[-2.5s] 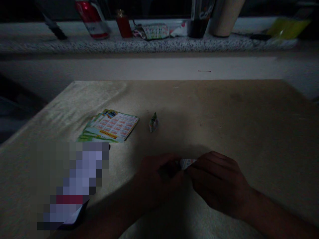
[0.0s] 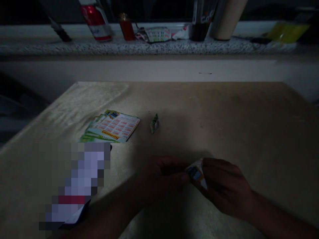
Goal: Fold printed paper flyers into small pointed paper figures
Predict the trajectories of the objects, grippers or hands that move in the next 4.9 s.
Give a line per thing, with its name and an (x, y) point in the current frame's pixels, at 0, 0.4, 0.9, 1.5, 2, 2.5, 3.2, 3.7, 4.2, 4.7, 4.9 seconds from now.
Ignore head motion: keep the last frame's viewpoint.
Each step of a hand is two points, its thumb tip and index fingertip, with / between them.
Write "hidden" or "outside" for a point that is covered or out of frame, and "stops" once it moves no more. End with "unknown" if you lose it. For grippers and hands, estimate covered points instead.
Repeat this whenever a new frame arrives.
partly folded printed paper flyer: (197, 173) (195, 174) (191, 171) (191, 168) (190, 176) (190, 178) (190, 179) (193, 177) (189, 176) (188, 175) (188, 170)
left hand: (192, 180)/(194, 173) (190, 179)/(191, 174) (187, 181)/(191, 164) (186, 175)/(191, 174) (188, 182)/(191, 175) (189, 183)/(190, 184) (191, 184)/(192, 184) (190, 183)/(191, 185) (189, 180)/(187, 181) (187, 178)/(184, 180) (187, 181)/(185, 172)
right hand: (199, 180)/(199, 189) (193, 182)/(198, 191) (197, 180)/(199, 191) (199, 173)/(198, 172) (198, 179)/(193, 179) (200, 180)/(198, 183) (199, 180)/(199, 183) (199, 179)/(194, 181) (199, 179)/(198, 178) (204, 174)/(206, 178) (204, 173)/(204, 174)

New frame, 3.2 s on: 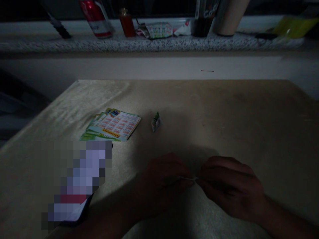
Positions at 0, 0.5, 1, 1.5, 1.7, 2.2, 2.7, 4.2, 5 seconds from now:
partly folded printed paper flyer: (192, 179) (195, 176) (191, 176) (190, 174) (190, 169) (193, 170) (194, 169) (190, 165) (197, 175)
left hand: (193, 184)/(194, 184) (192, 182)/(193, 185) (191, 180)/(189, 181) (189, 178)/(186, 179) (188, 180)/(186, 171) (187, 176)/(193, 174) (192, 181)/(198, 173) (188, 175)/(194, 164) (189, 181)/(192, 178)
right hand: (201, 179)/(201, 183) (201, 178)/(196, 180) (201, 178)/(200, 178) (206, 174)/(208, 178) (206, 173)/(206, 173) (203, 176)/(202, 175) (202, 175)/(200, 171) (194, 176)/(192, 180) (197, 185)/(197, 190)

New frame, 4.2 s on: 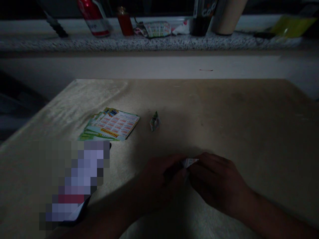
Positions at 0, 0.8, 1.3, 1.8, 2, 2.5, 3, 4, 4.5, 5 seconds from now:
partly folded printed paper flyer: (188, 164) (195, 174) (195, 175) (194, 179) (193, 179) (194, 179) (195, 176) (199, 174) (198, 175) (193, 190)
left hand: (186, 174)/(192, 163) (187, 180)/(191, 177) (188, 181)/(190, 179) (185, 188)/(195, 170) (188, 191)/(191, 189) (188, 189)/(192, 189) (188, 187)/(198, 183) (185, 181)/(188, 176) (194, 184)/(187, 190) (188, 188)/(187, 199)
right hand: (192, 175)/(190, 178) (195, 184)/(194, 189) (193, 184)/(192, 189) (197, 186)/(192, 188) (195, 194)/(192, 192) (201, 190)/(191, 191) (196, 188)/(191, 167) (199, 177)/(195, 177) (196, 177)/(191, 177) (194, 182)/(196, 187)

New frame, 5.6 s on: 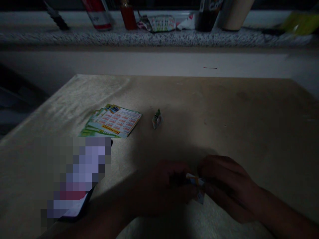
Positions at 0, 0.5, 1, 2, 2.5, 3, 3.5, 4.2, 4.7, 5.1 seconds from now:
partly folded printed paper flyer: (197, 186) (198, 192) (196, 190) (197, 179) (198, 175) (197, 178) (197, 177) (195, 192) (195, 186) (193, 184)
left hand: (200, 193)/(194, 195) (201, 197)/(195, 205) (201, 198)/(195, 205) (206, 198)/(198, 183) (200, 180)/(198, 182) (203, 181)/(192, 198) (201, 182)/(190, 199) (194, 186)/(189, 192) (195, 179)/(191, 181) (193, 177)/(190, 180)
right hand: (204, 185)/(202, 185) (204, 190)/(209, 202) (203, 191)/(209, 203) (205, 173)/(216, 193) (206, 170)/(210, 187) (204, 175)/(212, 193) (201, 173)/(210, 190) (197, 188)/(210, 200) (197, 178)/(213, 191) (199, 180)/(214, 194)

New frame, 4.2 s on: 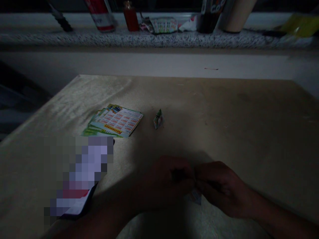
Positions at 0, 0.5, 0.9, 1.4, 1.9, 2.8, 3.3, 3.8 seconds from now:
partly folded printed paper flyer: (196, 192) (196, 185) (194, 183) (194, 178) (198, 172) (196, 172) (194, 174) (194, 178)
left hand: (195, 186)/(191, 191) (196, 179)/(192, 181) (194, 177)/(191, 180) (192, 175)/(191, 179) (193, 170)/(196, 174) (193, 168)/(194, 170) (194, 171)/(190, 173) (187, 173)/(188, 177)
right hand: (198, 188)/(211, 199) (198, 178)/(214, 191) (200, 179)/(215, 193) (199, 177)/(212, 191) (206, 171)/(211, 185) (202, 166)/(211, 182) (201, 168)/(211, 184) (199, 173)/(212, 187)

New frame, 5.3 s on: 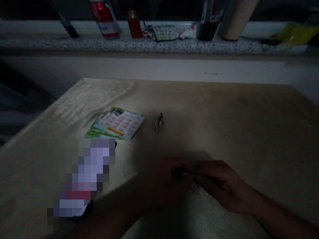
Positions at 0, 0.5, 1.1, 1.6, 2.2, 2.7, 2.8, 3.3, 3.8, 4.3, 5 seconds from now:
partly folded printed paper flyer: (194, 182) (195, 187) (197, 172) (193, 175) (196, 179) (199, 185) (199, 187) (201, 190) (199, 185) (198, 176) (192, 167)
left hand: (195, 181)/(194, 185) (198, 194)/(193, 191) (193, 174)/(195, 172) (197, 178)/(196, 178) (194, 177)/(196, 178) (196, 181)/(201, 188) (197, 182)/(201, 191) (198, 184)/(198, 188) (197, 180)/(200, 192) (194, 176)/(198, 182) (191, 168)/(193, 170)
right hand: (197, 179)/(208, 192) (196, 185)/(207, 199) (199, 178)/(208, 189) (199, 179)/(208, 193) (199, 179)/(210, 193) (203, 180)/(217, 194) (203, 180)/(219, 197) (204, 181)/(210, 192) (202, 180)/(208, 191) (201, 172)/(205, 187) (201, 170)/(200, 176)

